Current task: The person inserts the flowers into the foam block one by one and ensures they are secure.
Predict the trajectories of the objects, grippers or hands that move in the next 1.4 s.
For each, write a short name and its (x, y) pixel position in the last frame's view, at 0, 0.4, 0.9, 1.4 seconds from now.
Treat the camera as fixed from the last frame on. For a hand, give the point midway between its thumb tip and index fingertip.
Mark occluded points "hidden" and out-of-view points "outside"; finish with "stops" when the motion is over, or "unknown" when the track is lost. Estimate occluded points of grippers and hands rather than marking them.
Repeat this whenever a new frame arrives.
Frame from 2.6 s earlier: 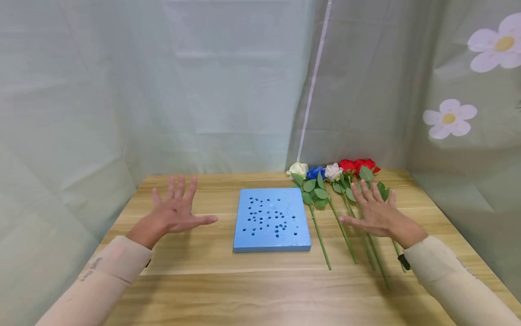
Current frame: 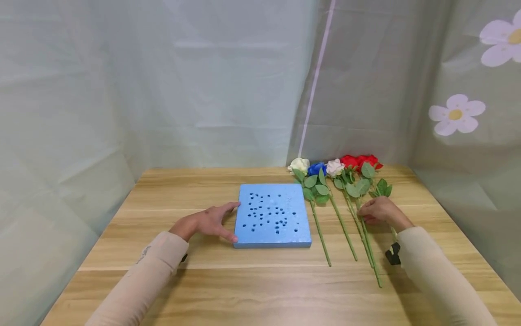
red rose with long stem: (357, 202) (358, 199) (360, 185) (349, 166)
right hand: (351, 215) (349, 208) (351, 198) (339, 181)

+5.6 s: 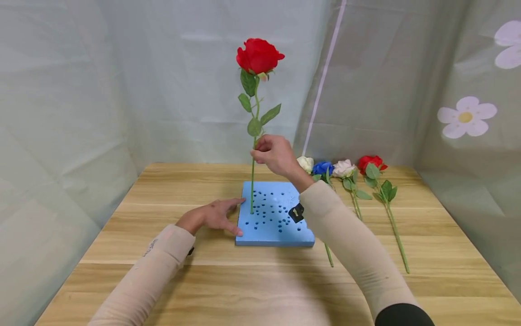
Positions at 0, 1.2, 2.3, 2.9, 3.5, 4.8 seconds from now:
red rose with long stem: (256, 131) (247, 140) (248, 143) (247, 143) (248, 142) (240, 141)
right hand: (243, 152) (236, 163) (238, 167) (238, 169) (239, 172) (235, 177)

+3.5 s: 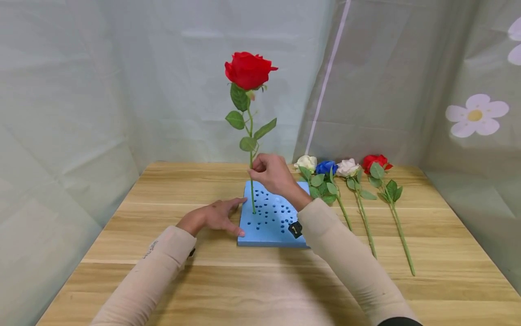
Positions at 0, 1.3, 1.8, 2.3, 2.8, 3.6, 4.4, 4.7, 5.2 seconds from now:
red rose with long stem: (251, 142) (242, 141) (248, 138) (248, 141) (253, 143) (259, 144) (262, 145) (254, 143) (253, 143)
right hand: (241, 172) (237, 177) (238, 180) (240, 187) (245, 188) stops

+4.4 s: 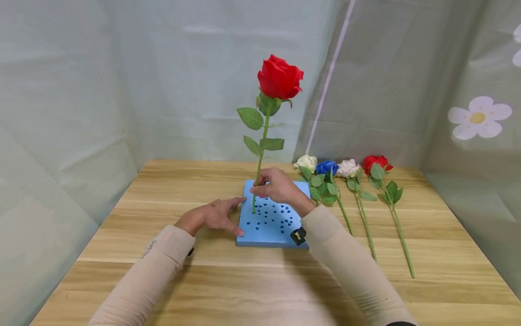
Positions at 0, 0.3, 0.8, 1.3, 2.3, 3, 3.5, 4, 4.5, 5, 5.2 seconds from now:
red rose with long stem: (263, 145) (255, 142) (254, 142) (244, 139) (250, 140) (262, 145) (258, 147) (255, 148) (261, 148) (265, 147) (260, 150)

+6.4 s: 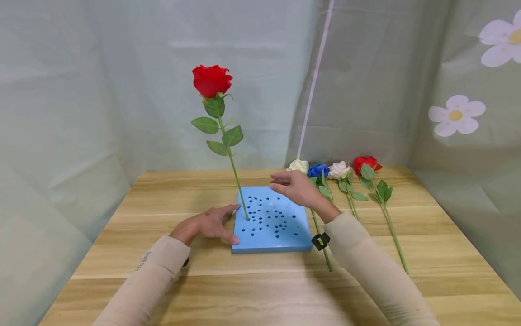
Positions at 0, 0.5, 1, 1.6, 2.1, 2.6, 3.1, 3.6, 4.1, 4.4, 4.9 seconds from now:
red rose with long stem: (384, 206) (384, 206) (384, 206) (384, 206) (384, 206) (384, 206) (384, 206) (384, 207) (377, 203) (373, 200) (362, 194)
right hand: (261, 182) (282, 181) (303, 182) (322, 184) (339, 188) (361, 195) (382, 202) (382, 211) unknown

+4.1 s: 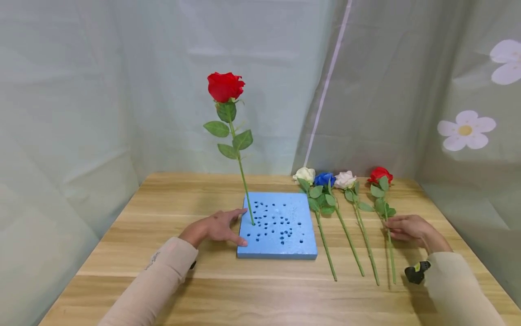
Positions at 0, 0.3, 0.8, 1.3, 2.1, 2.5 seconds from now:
red rose with long stem: (386, 214) (382, 211) (371, 204) (362, 197) (352, 176) (341, 165)

